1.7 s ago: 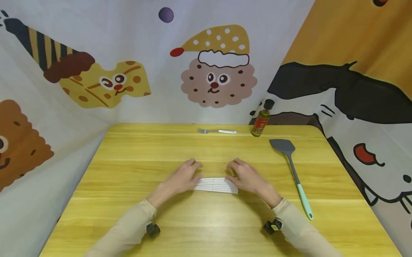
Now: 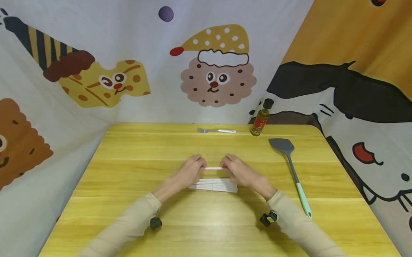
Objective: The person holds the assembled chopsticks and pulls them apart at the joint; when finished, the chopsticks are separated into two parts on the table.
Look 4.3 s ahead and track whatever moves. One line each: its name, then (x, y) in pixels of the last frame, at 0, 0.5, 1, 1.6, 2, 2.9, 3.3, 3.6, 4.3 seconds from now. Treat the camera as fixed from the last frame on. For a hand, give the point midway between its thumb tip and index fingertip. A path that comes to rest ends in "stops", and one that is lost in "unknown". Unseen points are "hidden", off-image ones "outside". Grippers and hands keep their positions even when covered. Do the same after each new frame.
white chopstick tip half: (203, 168) (203, 167) (190, 154) (178, 141) (187, 135) (192, 136) stops
white chopstick handle half: (225, 168) (225, 167) (284, 154) (252, 142) (245, 137) (237, 137) stops
right hand: (223, 169) (226, 166) (285, 156) (252, 142) (245, 137) (237, 136) (238, 136) (231, 148) (220, 176)

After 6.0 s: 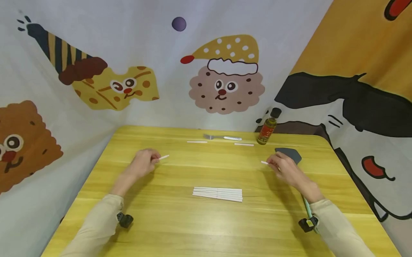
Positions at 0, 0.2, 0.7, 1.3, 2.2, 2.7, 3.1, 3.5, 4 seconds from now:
white chopstick tip half: (159, 158) (178, 154) (192, 147) (197, 145) stops
white chopstick handle half: (270, 165) (257, 158) (246, 152) (243, 147) stops
left hand: (163, 160) (179, 154) (192, 149) (196, 146) (197, 144) (205, 160) (208, 174) (212, 182) (212, 187)
right hand: (267, 165) (255, 158) (245, 151) (243, 147) (241, 148) (232, 161) (224, 179) (221, 186) (221, 186)

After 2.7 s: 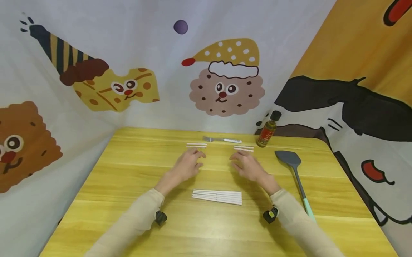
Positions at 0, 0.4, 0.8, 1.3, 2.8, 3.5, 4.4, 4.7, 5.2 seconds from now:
white chopstick tip half: (205, 191) (205, 191) (205, 191) (205, 190) (158, 160) (187, 153) (196, 150) stops
white chopstick handle half: (229, 192) (229, 192) (229, 192) (228, 192) (270, 169) (248, 158) (244, 153) stops
left hand: (205, 162) (208, 176) (212, 184) (212, 189) (159, 162) (187, 154) (196, 151) stops
right hand: (232, 163) (224, 181) (221, 189) (221, 188) (267, 169) (247, 157) (244, 153) stops

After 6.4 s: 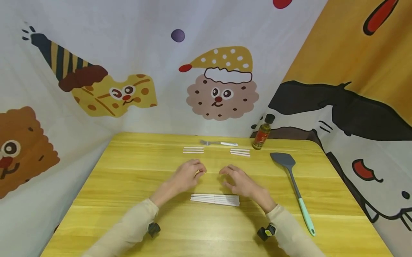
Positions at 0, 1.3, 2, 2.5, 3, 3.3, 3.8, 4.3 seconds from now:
white chopstick tip half: (203, 195) (203, 191) (204, 187) (202, 184) (169, 166) (173, 165) (175, 166) (180, 164)
white chopstick handle half: (227, 196) (226, 192) (225, 187) (224, 186) (260, 180) (257, 177) (253, 177) (251, 173)
left hand: (205, 174) (210, 192) (209, 188) (205, 185) (169, 165) (173, 166) (175, 168) (180, 166)
right hand: (222, 179) (220, 191) (220, 189) (221, 186) (257, 179) (258, 177) (254, 177) (254, 174)

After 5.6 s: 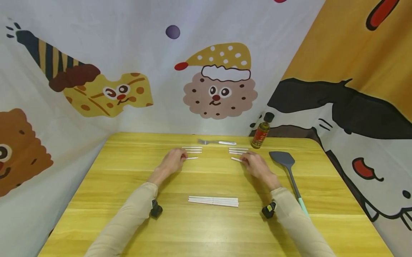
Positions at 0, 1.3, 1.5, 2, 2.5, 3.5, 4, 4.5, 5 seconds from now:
left hand: (187, 160) (191, 156) (191, 156) (191, 155) (190, 155) (197, 173) (203, 186) (206, 195) (205, 199)
right hand: (242, 161) (241, 157) (241, 157) (241, 157) (240, 157) (226, 171) (219, 186) (219, 196) (219, 196)

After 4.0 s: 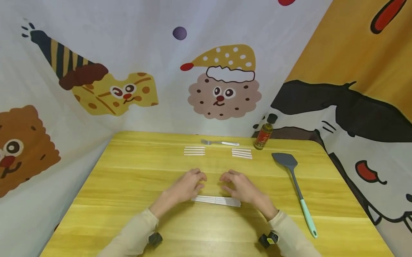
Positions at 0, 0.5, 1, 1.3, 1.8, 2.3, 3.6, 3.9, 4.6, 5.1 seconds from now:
white chopstick tip half: (204, 196) (204, 196) (204, 196) (204, 193) (203, 191) (203, 186) hidden (146, 160) (185, 160) (191, 161)
white chopstick handle half: (228, 198) (228, 198) (227, 197) (227, 193) (226, 191) (225, 186) hidden (283, 170) (251, 168) (248, 163)
left hand: (206, 185) (209, 194) (208, 198) (207, 196) (207, 193) (205, 189) unknown
right hand: (222, 185) (222, 195) (222, 195) (221, 193) (221, 192) (221, 187) unknown

